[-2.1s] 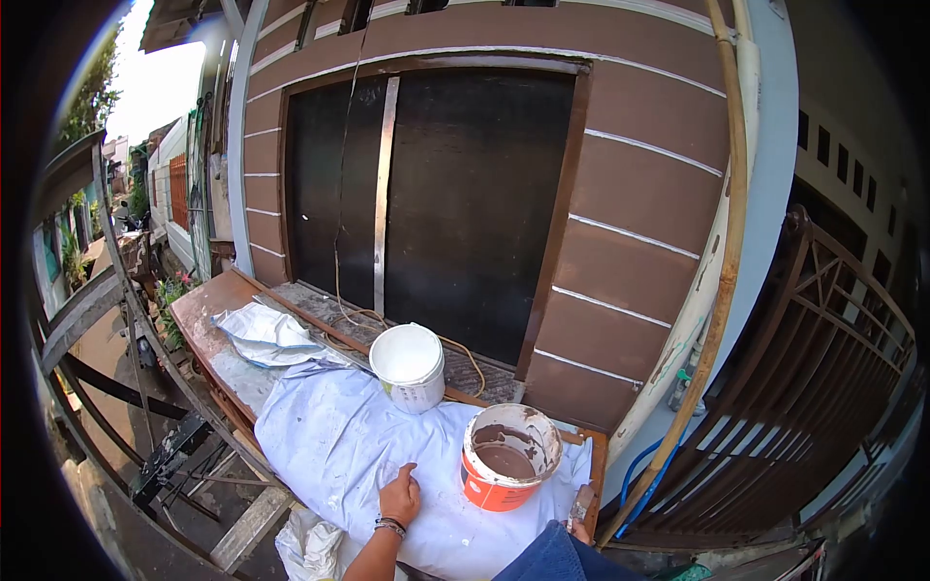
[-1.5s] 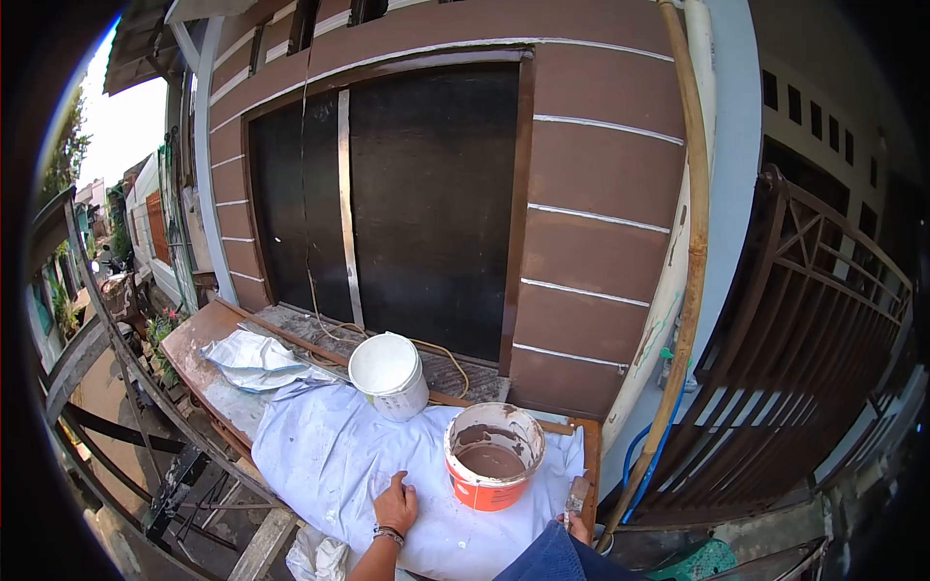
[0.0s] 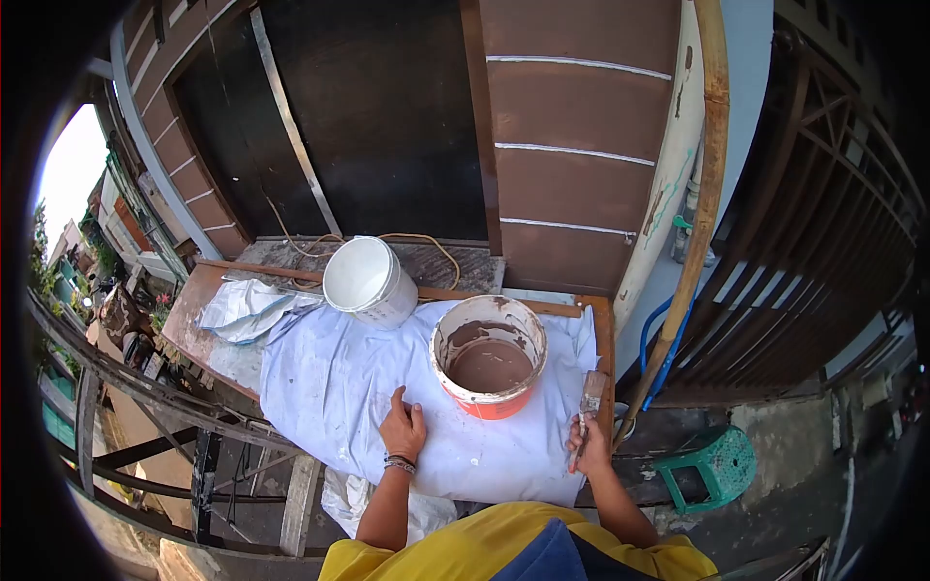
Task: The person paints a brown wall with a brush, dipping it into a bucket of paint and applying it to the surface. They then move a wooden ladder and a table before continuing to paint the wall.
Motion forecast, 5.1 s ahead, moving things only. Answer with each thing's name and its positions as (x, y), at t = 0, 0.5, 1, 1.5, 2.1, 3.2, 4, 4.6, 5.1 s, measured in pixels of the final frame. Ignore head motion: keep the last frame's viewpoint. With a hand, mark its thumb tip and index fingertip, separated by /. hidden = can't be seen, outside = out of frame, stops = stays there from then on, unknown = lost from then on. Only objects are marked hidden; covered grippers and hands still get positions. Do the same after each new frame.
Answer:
paintbrush with metal ferrule: (589, 408) (589, 408) (589, 407) (589, 407) (590, 407) (608, 272) (568, 102) (542, 99) (546, 104)
left hand: (416, 406)/(402, 389) (415, 404)/(401, 386) (415, 405)/(400, 386) (414, 404)/(399, 386) (413, 405)/(400, 387) (433, 313)/(439, 306) (470, 300)/(473, 292) stops
right hand: (588, 415)/(576, 421) (588, 416)/(575, 421) (587, 415)/(574, 420) (587, 414)/(575, 421) (587, 416)/(575, 422) (602, 282)/(596, 283) (563, 111)/(560, 114) (535, 110)/(540, 113) (550, 118)/(546, 89)

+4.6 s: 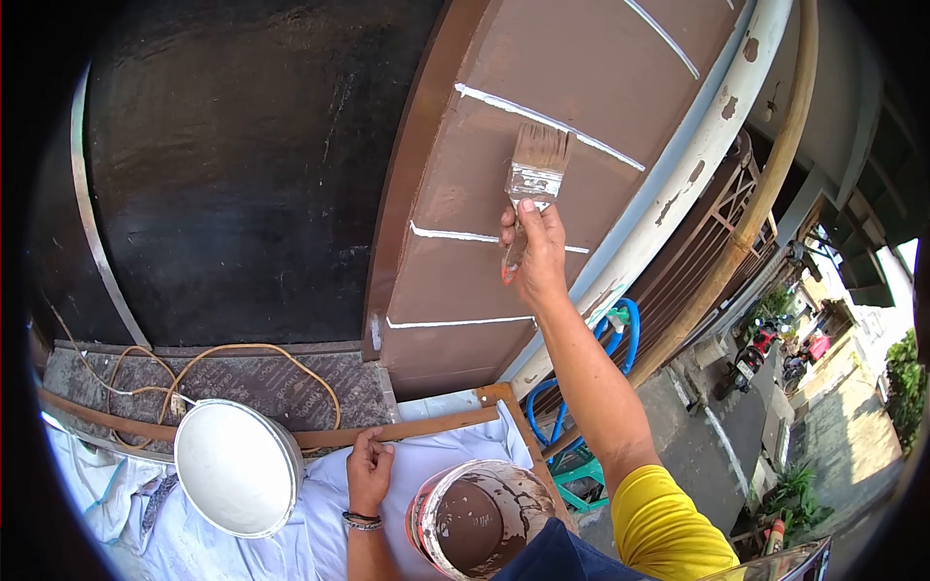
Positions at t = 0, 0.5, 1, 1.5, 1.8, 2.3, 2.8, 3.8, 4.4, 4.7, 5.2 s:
paintbrush with metal ferrule: (533, 183) (547, 196) (541, 177) (527, 153) (528, 153) (528, 152) (531, 152) (542, 155) (551, 159) (558, 162) (577, 170)
right hand: (524, 199)/(518, 200) (549, 219)/(556, 174) (564, 206)/(566, 147) (548, 181)/(552, 129) (550, 179)/(551, 131) (551, 178)/(553, 132) (551, 179)/(556, 133) (563, 182)/(568, 138) (569, 184)/(575, 141) (576, 187)/(581, 144) (593, 194)/(599, 152)

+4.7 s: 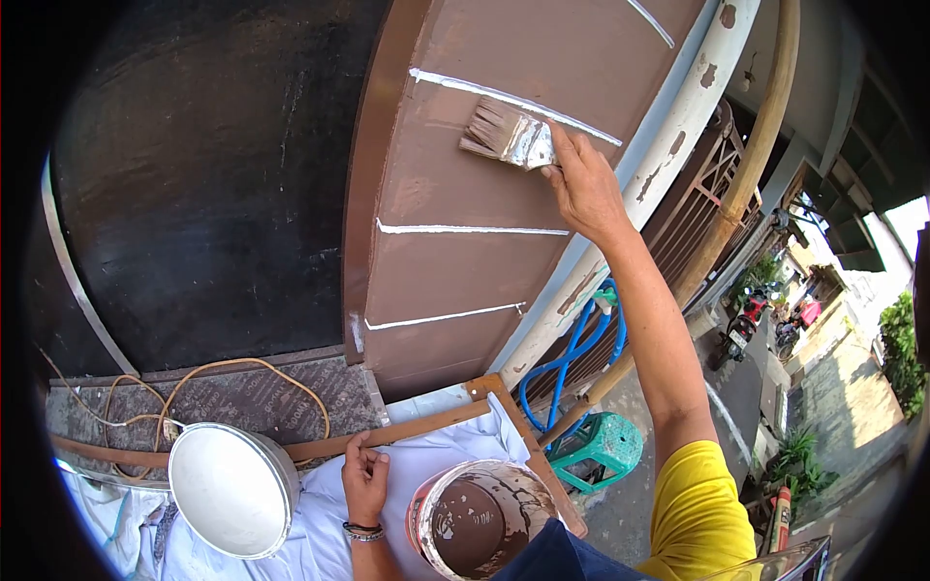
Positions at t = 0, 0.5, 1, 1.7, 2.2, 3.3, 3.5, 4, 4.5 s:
paintbrush with metal ferrule: (527, 142) (548, 149) (562, 152) (576, 157) (586, 161) (558, 149) (566, 151) (580, 157) (589, 160)
right hand: (548, 168)/(551, 121) (567, 173)/(571, 129) (581, 178)/(585, 135) (595, 181)/(600, 141) (606, 185)/(610, 147) (580, 174)/(580, 132) (587, 175)/(587, 136) (600, 179)/(602, 141) (607, 181)/(609, 144)

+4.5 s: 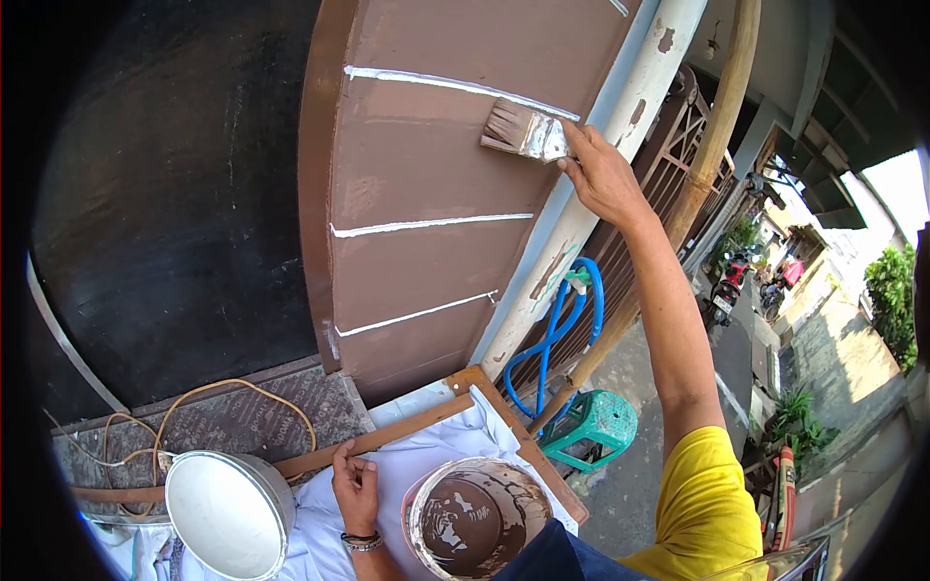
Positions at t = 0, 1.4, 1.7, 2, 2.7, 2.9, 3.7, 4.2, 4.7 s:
paintbrush with metal ferrule: (543, 138) (555, 142) (559, 142) (567, 145) (561, 308) (580, 421) (600, 502) (615, 453) (654, 439)
left hand: (372, 465)/(351, 442) (372, 465)/(351, 441) (372, 465)/(350, 441) (372, 464)/(351, 442) (361, 484)/(364, 472) (384, 568)/(383, 548) (399, 573)/(399, 560) (384, 516)/(370, 505) (390, 530)/(372, 513)
right hand: (565, 158)/(564, 120) (577, 164)/(577, 128) (581, 164)/(580, 129) (588, 167)/(588, 132) (578, 344)/(575, 294) (592, 441)/(569, 416) (610, 515)/(589, 507) (620, 469)/(613, 477) (647, 460)/(645, 460)

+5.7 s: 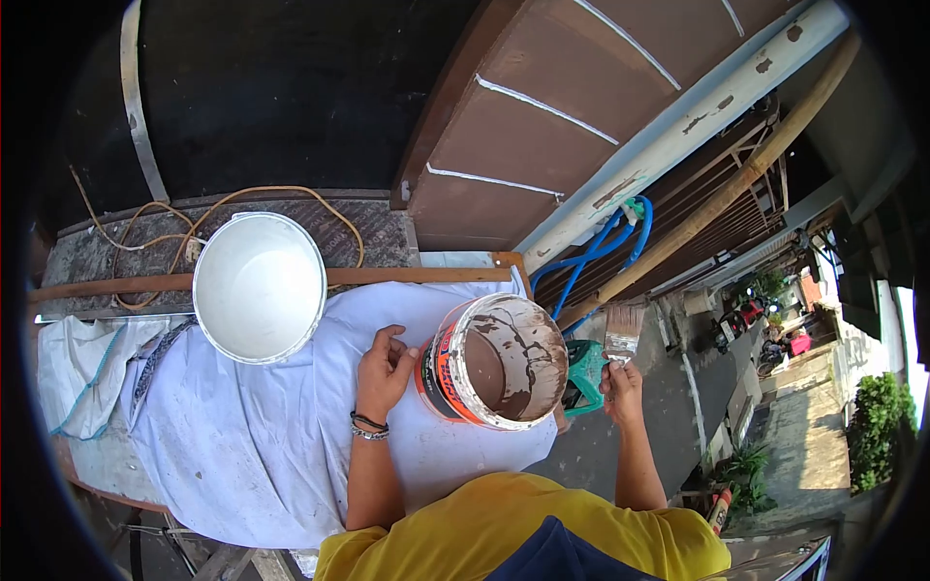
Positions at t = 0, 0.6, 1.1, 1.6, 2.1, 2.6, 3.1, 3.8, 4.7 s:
paintbrush with metal ferrule: (620, 347) (600, 354) (612, 335) (630, 332) (639, 335) (647, 340) (645, 320) (614, 309) (639, 355)
right hand: (614, 363)/(606, 356) (599, 367)/(587, 365) (602, 359)/(599, 354) (619, 354)/(615, 353) (624, 357)/(619, 348) (631, 361)/(627, 353) (630, 336)/(625, 329) (602, 335)/(591, 329) (621, 373)/(616, 369)

